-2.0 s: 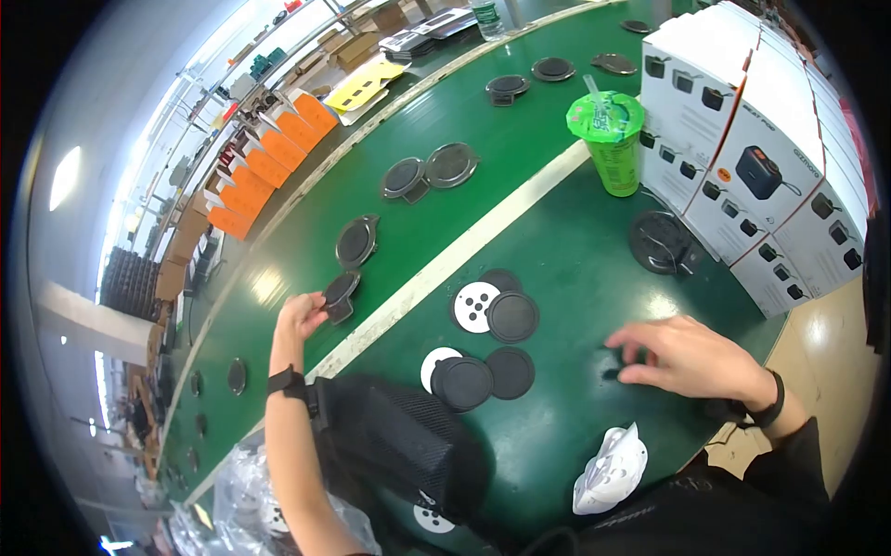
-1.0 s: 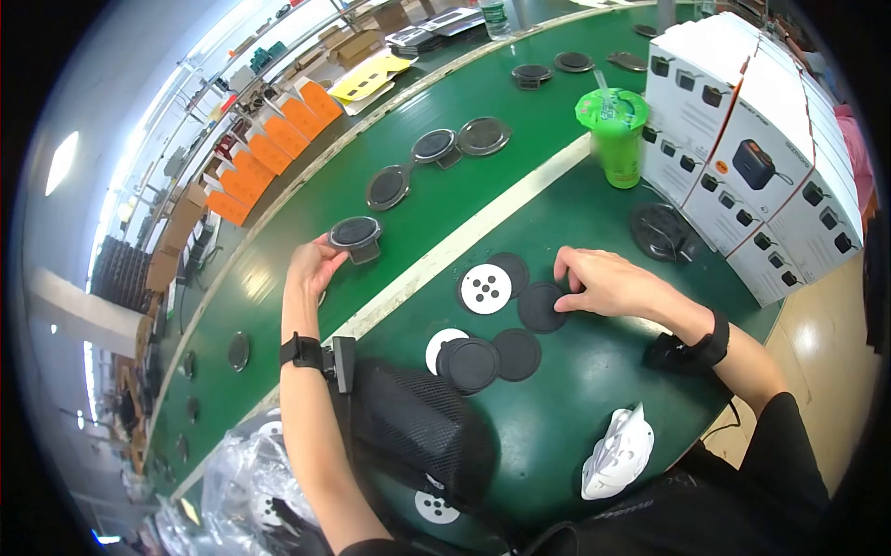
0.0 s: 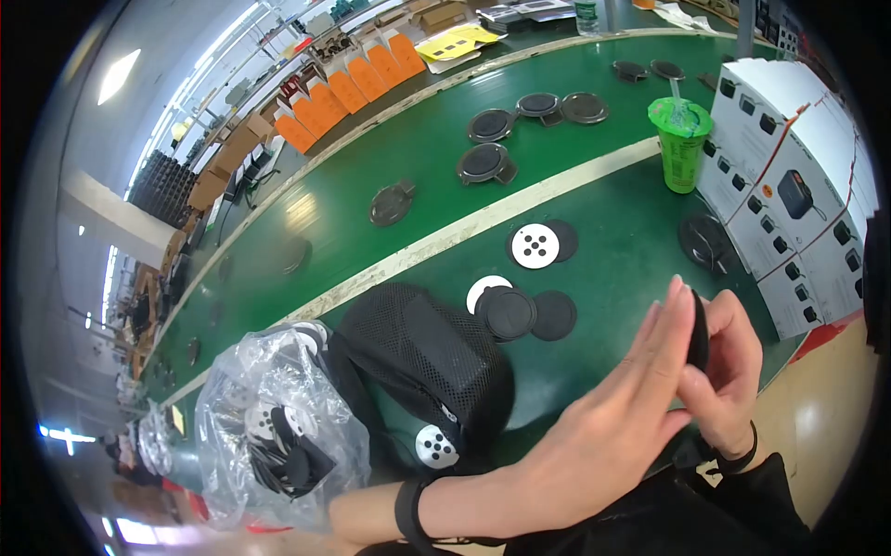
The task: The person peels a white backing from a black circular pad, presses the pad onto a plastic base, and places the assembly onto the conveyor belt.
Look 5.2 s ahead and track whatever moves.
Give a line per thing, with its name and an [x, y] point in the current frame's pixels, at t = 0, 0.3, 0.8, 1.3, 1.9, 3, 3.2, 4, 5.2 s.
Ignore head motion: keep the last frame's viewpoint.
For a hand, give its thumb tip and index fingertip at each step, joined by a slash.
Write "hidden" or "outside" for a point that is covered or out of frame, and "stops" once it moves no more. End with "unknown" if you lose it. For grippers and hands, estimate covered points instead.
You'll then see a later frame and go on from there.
black circular pad: [697, 331] [671, 372] [632, 391] [653, 389] [585, 365] [727, 348] [727, 328] [734, 412] [680, 474]
translucent round plastic base: [391, 204] [391, 204] [391, 204] [391, 204] [391, 204] [391, 204] [431, 223] [572, 295] [618, 449]
white perforated backing paper: hidden hidden [630, 381] [642, 393] [652, 403] hidden hidden hidden hidden
left hand: [675, 414]/[684, 305] [634, 425]/[635, 342] [599, 462]/[583, 382] [622, 437]/[645, 382] [525, 340]/[546, 339] [481, 158]/[519, 127] [521, 163]/[503, 130] [621, 214]/[602, 179] [614, 466]/[632, 437]
right hand: [670, 374]/[686, 347] [648, 410]/[655, 404] [631, 452]/[649, 446] [626, 445]/[652, 432] [687, 430]/[703, 422] [722, 356]/[716, 346] [726, 338]/[722, 333] [710, 428]/[708, 413] [686, 458]/[692, 441]

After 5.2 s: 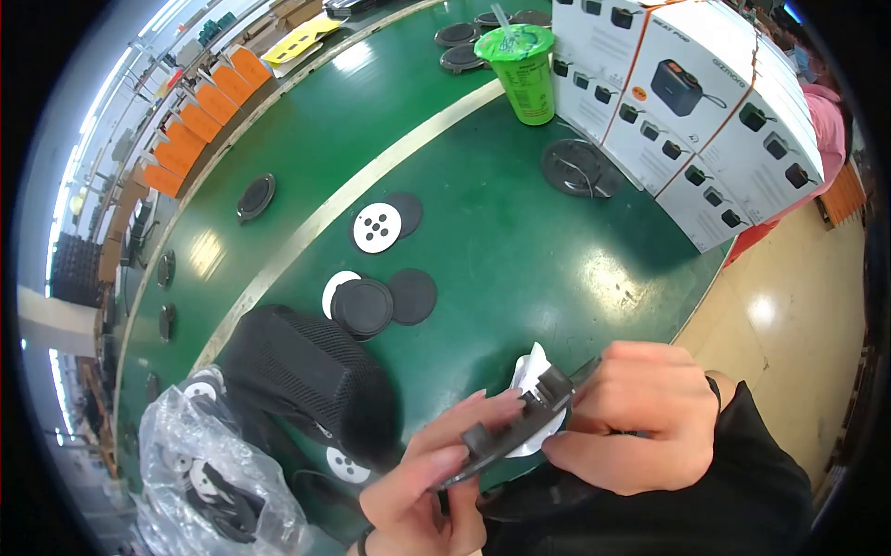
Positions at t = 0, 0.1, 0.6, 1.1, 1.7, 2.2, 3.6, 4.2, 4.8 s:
black circular pad: [543, 493] [532, 493] hidden hidden hidden [541, 388] [488, 413] [453, 402] [483, 409]
translucent round plastic base: [518, 428] [538, 436] [569, 435] [573, 427] [581, 418] [507, 387] [478, 398] [450, 390] [476, 401]
left hand: [482, 469]/[461, 449] [498, 477]/[467, 459] [433, 509]/[510, 446] [441, 497]/[517, 430] [498, 478]/[510, 412] [477, 472]/[414, 424] [451, 457]/[410, 432] [419, 432]/[382, 407] [408, 451]/[394, 411]
right hand: [575, 450]/[565, 437] [568, 450]/[564, 440] [572, 452]/[589, 452] [578, 447]/[596, 439] [578, 459]/[592, 428] [531, 437]/[550, 405] [486, 423]/[532, 429] [509, 388]/[612, 361] [507, 498]/[517, 397]

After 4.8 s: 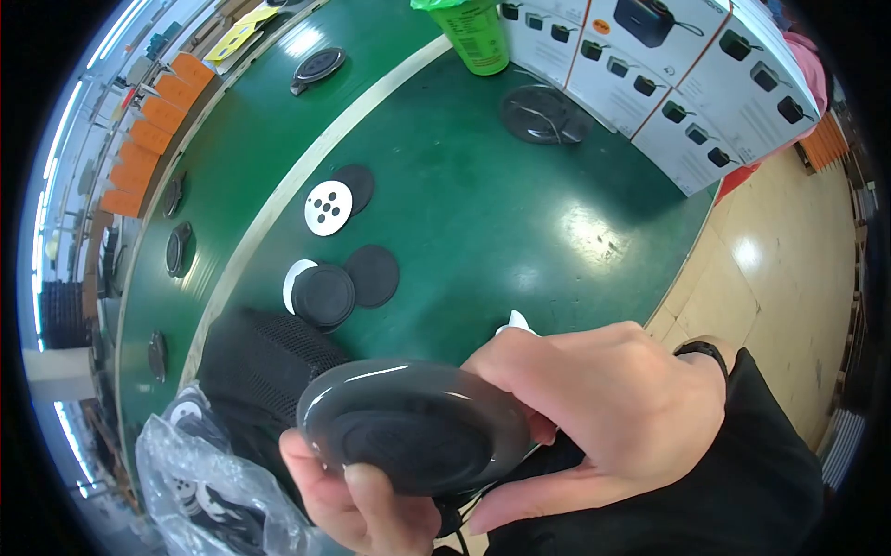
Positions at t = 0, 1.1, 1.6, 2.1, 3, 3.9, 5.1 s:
black circular pad: [411, 448] [448, 423] hidden hidden [268, 109] [332, 10] [332, 10]
translucent round plastic base: [414, 424] [443, 402] [528, 479] [522, 502] [269, 114] [335, 11] [335, 11]
black circular pad: [329, 207] [329, 207] [329, 207] [329, 207] [329, 207] [437, 305] [454, 373]
white perforated backing paper: [329, 207] [329, 207] [329, 207] [329, 207] [329, 207] [437, 305] [467, 356]
left hand: [361, 473]/[346, 422] [323, 509]/[353, 427] [459, 507]/[433, 468] outside/[392, 550] [261, 108]/[263, 123] [473, 358]/[390, 209] [472, 451]/[472, 415]
right hand: [488, 512]/[483, 395] [467, 397]/[544, 379] [546, 386]/[539, 381] [594, 423]/[594, 441] [578, 303]/[561, 266] [492, 309]/[469, 236] [502, 459]/[526, 453]

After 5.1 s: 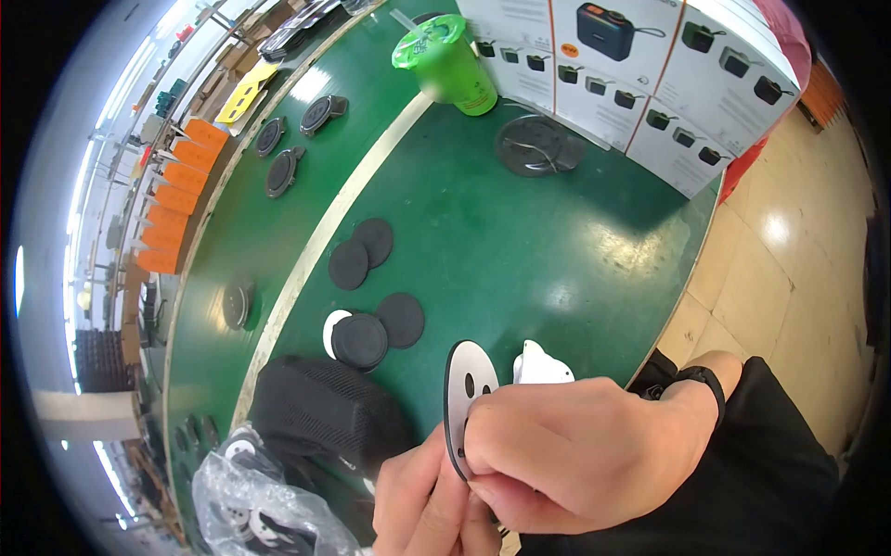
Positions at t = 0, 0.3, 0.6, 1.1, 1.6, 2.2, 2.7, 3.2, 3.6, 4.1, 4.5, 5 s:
black circular pad: [464, 403] [477, 412] [460, 416] [425, 336] [487, 313] [583, 276] [502, 426] [566, 479] [629, 414] hidden hidden hidden
translucent round plastic base: [237, 306] [237, 306] [237, 306] [237, 306] [237, 306] [243, 241] [380, 304] [405, 485] [415, 399] [472, 441] [518, 424] [517, 415]
white perforated backing paper: [471, 389] [486, 393] [512, 416] [530, 374] [504, 321] stops
left hand: [466, 465]/[460, 437] [479, 470]/[477, 434] [415, 437]/[426, 419] [370, 358]/[385, 345] [399, 314]/[413, 313] [259, 239]/[233, 214] [408, 327]/[414, 295] [355, 469]/[365, 383] [392, 446]/[355, 421] [465, 508]/[427, 489] [403, 531]/[464, 461] [483, 516]/[491, 449]
right hand: [485, 471]/[497, 466] [510, 469]/[504, 457] [562, 439]/[584, 434] [567, 404]/[561, 392] [535, 321]/[507, 299] [596, 280]/[590, 264] [524, 416]/[510, 400] [573, 477]/[554, 460] [611, 403]/[594, 400] [569, 433]/[538, 467] [549, 441]/[545, 454] [553, 429]/[541, 444]

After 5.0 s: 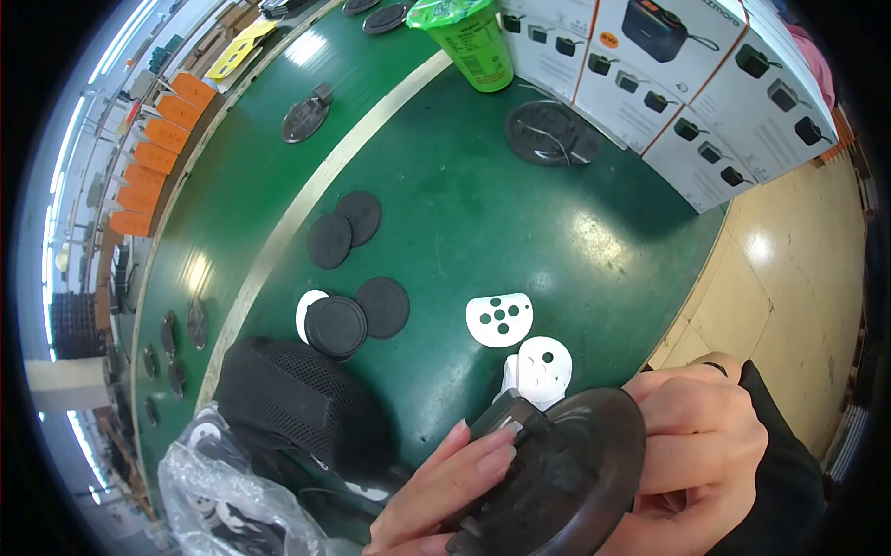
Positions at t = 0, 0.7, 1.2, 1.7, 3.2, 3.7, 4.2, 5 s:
black circular pad: hidden [501, 472] [518, 449] [515, 459] [478, 461] [450, 540] [338, 281] [307, 104]
translucent round plastic base: [564, 475] [496, 433] [493, 417] [475, 429] [471, 444] [451, 531] [433, 541] [308, 111]
left hand: [489, 552]/[500, 481] [463, 508]/[414, 494] [469, 505]/[419, 494] [441, 483]/[408, 487] [375, 494]/[382, 427] [472, 547]/[391, 484] outside/[372, 507] [336, 376]/[297, 332]
right hand: [578, 469]/[576, 495] [547, 442]/[552, 434] [536, 427]/[545, 407] [505, 449]/[509, 425] [475, 511]/[462, 407] [503, 554]/[466, 488] [488, 544]/[460, 495] [329, 108]/[349, 102]

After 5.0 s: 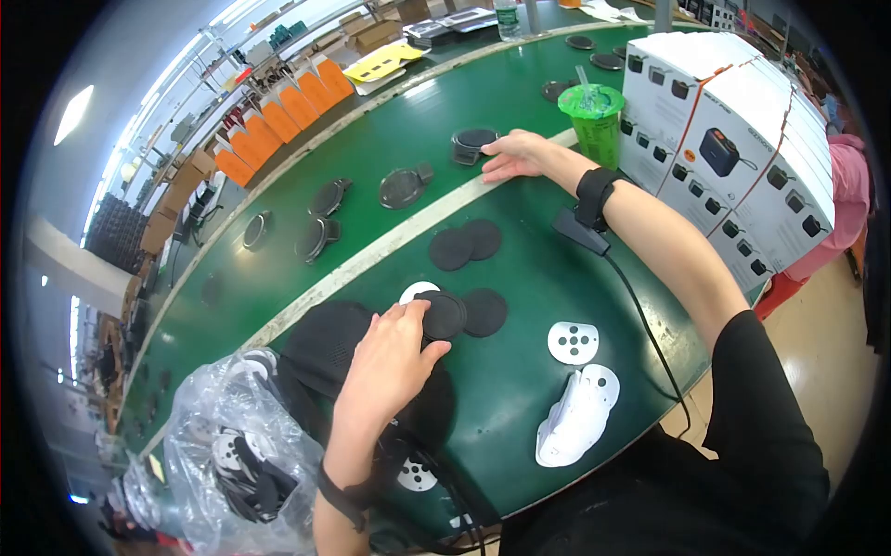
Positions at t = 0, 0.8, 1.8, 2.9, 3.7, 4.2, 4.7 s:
black circular pad: [475, 138] [557, 92] stops
translucent round plastic base: [475, 143] [557, 94] stops
black circular pad: [483, 313] [502, 281] [549, 387] [479, 350] [523, 348] [582, 364] [669, 332]
white perforated backing paper: hidden hidden [564, 370] [520, 374] [584, 392] [572, 421] [572, 421]
left hand: [443, 344]/[419, 301] [509, 349]/[475, 276] [553, 436]/[526, 357] [444, 344]/[446, 301] [490, 321]/[512, 299] [563, 319]/[590, 317] [484, 196]/[469, 168]
right hand: [480, 147]/[489, 148] [516, 308]/[538, 291] [593, 443]/[631, 448] [660, 399]/[675, 394] [613, 407]/[611, 388] [634, 378]/[620, 377] [688, 328]/[695, 310]

